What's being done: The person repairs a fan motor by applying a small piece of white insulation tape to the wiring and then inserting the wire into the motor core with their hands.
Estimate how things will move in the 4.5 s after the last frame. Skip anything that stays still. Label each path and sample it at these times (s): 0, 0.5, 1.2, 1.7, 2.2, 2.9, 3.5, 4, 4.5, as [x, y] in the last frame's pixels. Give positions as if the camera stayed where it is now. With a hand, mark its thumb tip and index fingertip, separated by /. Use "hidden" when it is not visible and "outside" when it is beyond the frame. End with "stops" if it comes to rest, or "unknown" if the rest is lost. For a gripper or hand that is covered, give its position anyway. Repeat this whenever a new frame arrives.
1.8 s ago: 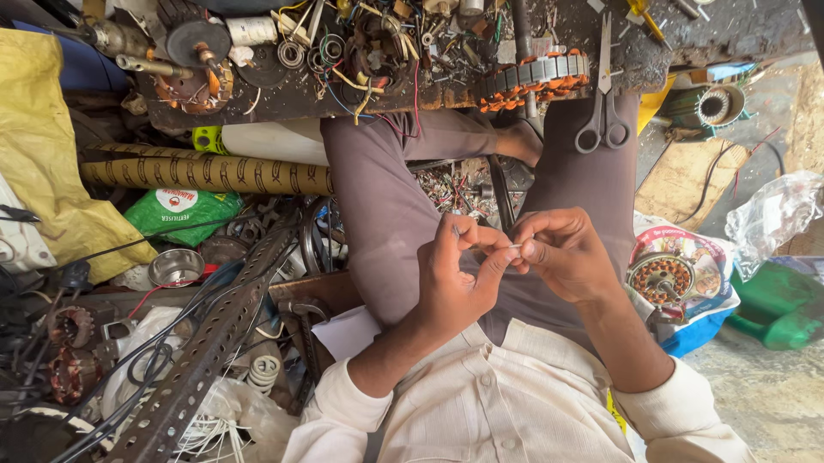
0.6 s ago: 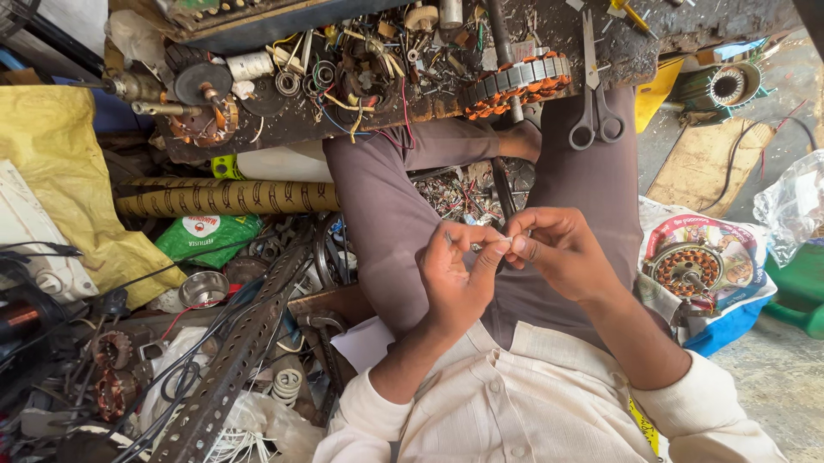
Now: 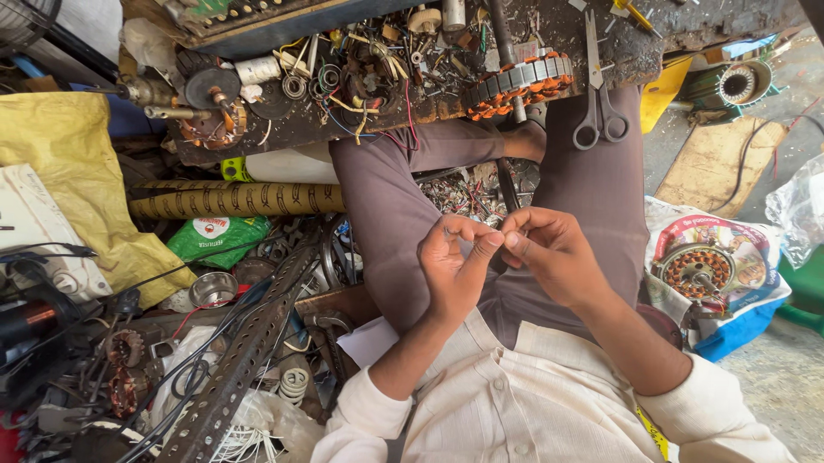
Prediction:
small white insulation piece: [502, 233] [503, 232] [499, 227] [497, 238] [500, 244] [505, 244] [496, 237] [496, 229] [489, 218]
left hand: [497, 235]/[473, 239] [498, 232]/[479, 234] [490, 230]/[475, 235] [492, 244]/[493, 241] [496, 243]/[496, 245] [501, 244]/[502, 246] [498, 237]/[497, 241] [482, 223]/[489, 234] [473, 211]/[475, 217]
right hand: [507, 239]/[504, 240] [502, 236]/[504, 239] [503, 235]/[506, 227] [506, 242]/[508, 235] [510, 245]/[505, 245] [514, 244]/[509, 241] [500, 236]/[510, 237] [500, 236]/[503, 227] [490, 231]/[493, 211]

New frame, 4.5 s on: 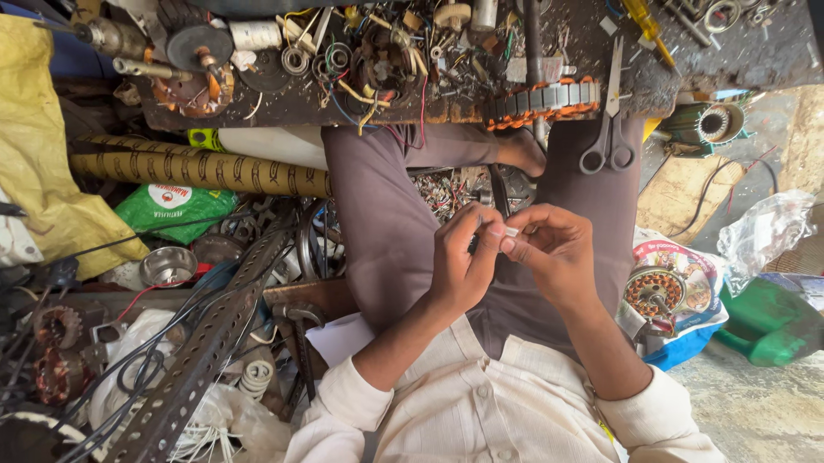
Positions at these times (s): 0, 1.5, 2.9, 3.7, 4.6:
grey-handled scissors: [610, 116] [610, 116] [576, 230] [617, 197] [626, 57]
small white insulation piece: [510, 231] [559, 171] [560, 190] [554, 189] [551, 145]
left hand: [498, 223]/[498, 229] [554, 170]/[548, 167] [552, 195]/[550, 189] [542, 193]/[534, 185] [545, 139]/[530, 114]
right hand: [506, 244]/[512, 224] [560, 179]/[589, 149] [569, 272]/[584, 226] [590, 230]/[610, 197] [557, 159]/[565, 142]

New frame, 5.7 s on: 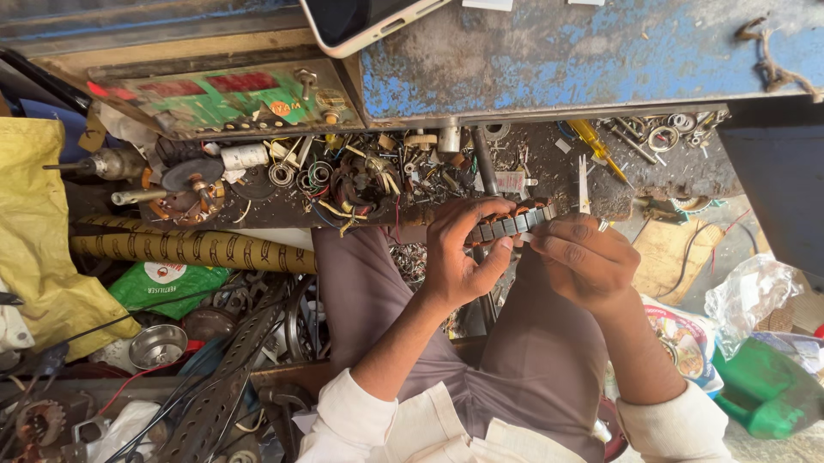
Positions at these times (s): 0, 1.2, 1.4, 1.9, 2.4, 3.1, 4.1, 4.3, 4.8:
copper-wound motor core with shaft: [510, 224] [513, 230] [513, 228] [510, 224] [504, 243] [506, 256] [504, 221] stops
small white insulation piece: [527, 238] [519, 247] [519, 244] [512, 241] [508, 258] hidden hidden hidden hidden
left hand: [505, 240]/[504, 207] [508, 248]/[509, 218] [507, 245]/[511, 214] [504, 243]/[505, 213] [500, 268]/[498, 228] [508, 268]/[495, 242] [509, 247]/[484, 204] [478, 258]/[449, 217] [388, 290]/[376, 273]
right hand: [538, 237]/[540, 238] [529, 250]/[532, 246] [527, 249]/[531, 244] [518, 248]/[519, 241] [513, 264]/[533, 238] [511, 268]/[542, 267] [530, 237]/[551, 214] [531, 243]/[555, 208] [576, 283]/[595, 267]

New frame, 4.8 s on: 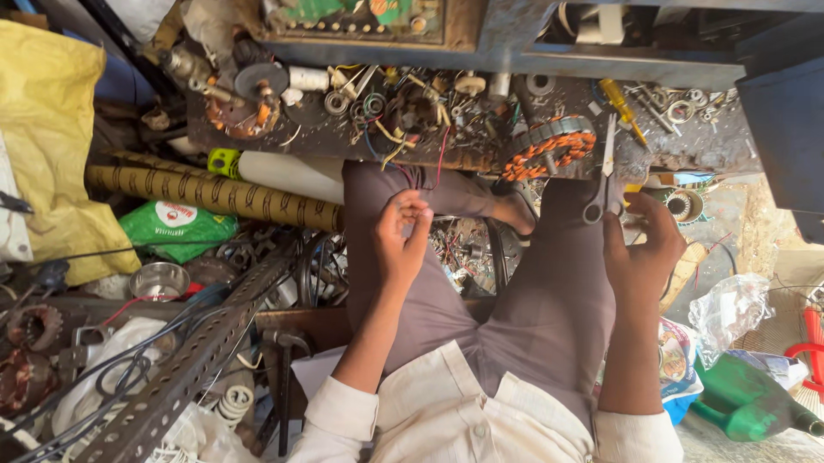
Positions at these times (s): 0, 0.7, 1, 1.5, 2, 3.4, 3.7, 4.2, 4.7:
grey-handled scissors: [606, 177] [609, 168] [607, 164] [667, 205] [634, 285] [511, 390] stops
long white insulation strip: hidden hidden hidden [485, 242] [472, 327] [477, 354] [477, 352] [472, 383] [465, 367]
left hand: [427, 211]/[417, 193] [459, 250]/[462, 245] [460, 229]/[461, 225] [480, 215]/[488, 208] [461, 273]/[450, 238] [482, 360]/[485, 360] [476, 358]/[477, 360] [470, 366]/[486, 357] [448, 327]/[451, 329]
right hand: [609, 214]/[629, 197] [591, 216]/[605, 188] [592, 215]/[607, 188] [633, 237]/[635, 233] [642, 327]/[625, 323] [505, 426]/[497, 381] [505, 426]/[500, 389] [506, 426]/[502, 398] [528, 434]/[512, 404]

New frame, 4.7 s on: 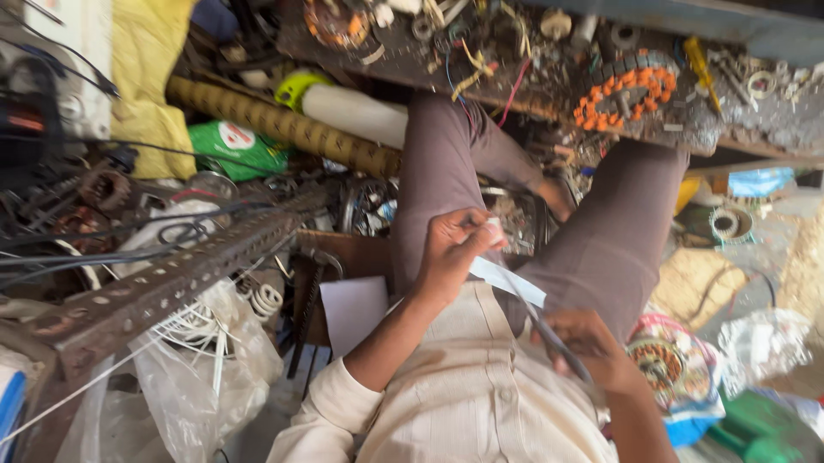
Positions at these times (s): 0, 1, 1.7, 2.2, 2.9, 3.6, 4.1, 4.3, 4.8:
grey-handled scissors: [538, 322] [677, 179] [664, 174] [659, 167] stops
long white insulation strip: [505, 279] [495, 25] [489, 21] stops
small white insulation piece: [494, 229] hidden [504, 150] [558, 196] [576, 208] [564, 208] [564, 208] [551, 211] [568, 203]
left hand: [498, 229]/[499, 235] [403, 0]/outside [505, 151]/[509, 141] [556, 194]/[552, 171] [578, 204]/[548, 186] [562, 209]/[531, 194] [561, 205]/[545, 183] [556, 201]/[543, 191] [557, 204]/[548, 195]
right hand: [553, 368]/[538, 344] [643, 214]/[679, 207] [642, 203]/[653, 199] [585, 206]/[579, 198] [586, 216]/[577, 216] [571, 216]/[565, 219] [563, 211]/[565, 211] [561, 214]/[568, 211] [571, 211]/[574, 208]

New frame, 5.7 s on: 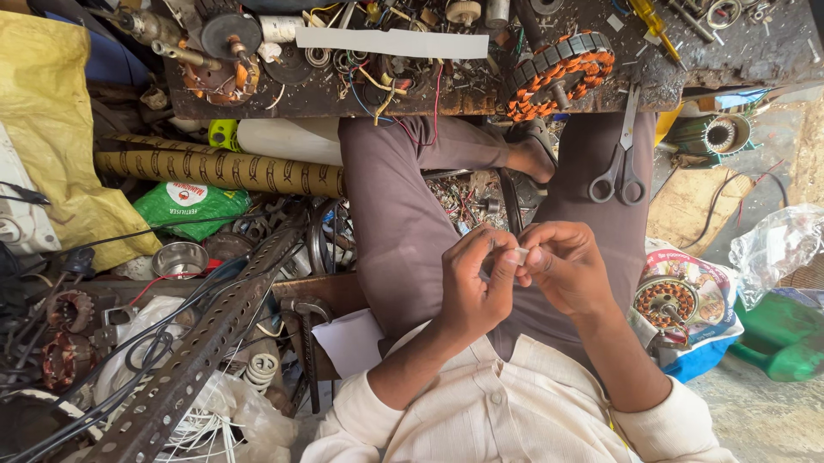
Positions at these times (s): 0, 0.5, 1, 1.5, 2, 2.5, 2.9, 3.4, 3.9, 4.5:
grey-handled scissors: [623, 150] [623, 150] [623, 150] [623, 150] [623, 150] [623, 150] [623, 150] [623, 150] [639, 151] [541, 276]
small white insulation piece: [519, 256] [519, 257] [520, 263] [514, 266] [526, 262] [516, 252] [515, 249] [516, 246] [507, 238] [512, 223]
left hand: [516, 245]/[515, 253] [514, 251]/[512, 252] [514, 257]/[512, 261] [515, 263]/[514, 273] [521, 261]/[517, 266] [519, 240]/[513, 247] [519, 236]/[515, 244] [521, 250]/[517, 245] [499, 239]/[509, 243] [510, 227]/[519, 227]
right hand: [533, 254]/[526, 252] [526, 260]/[523, 257] [524, 267]/[522, 262] [526, 268]/[518, 269] [530, 265]/[523, 263] [523, 253]/[529, 254] [524, 254]/[519, 251] [541, 250]/[536, 248] [624, 192]/[663, 153] [536, 321]/[545, 267]

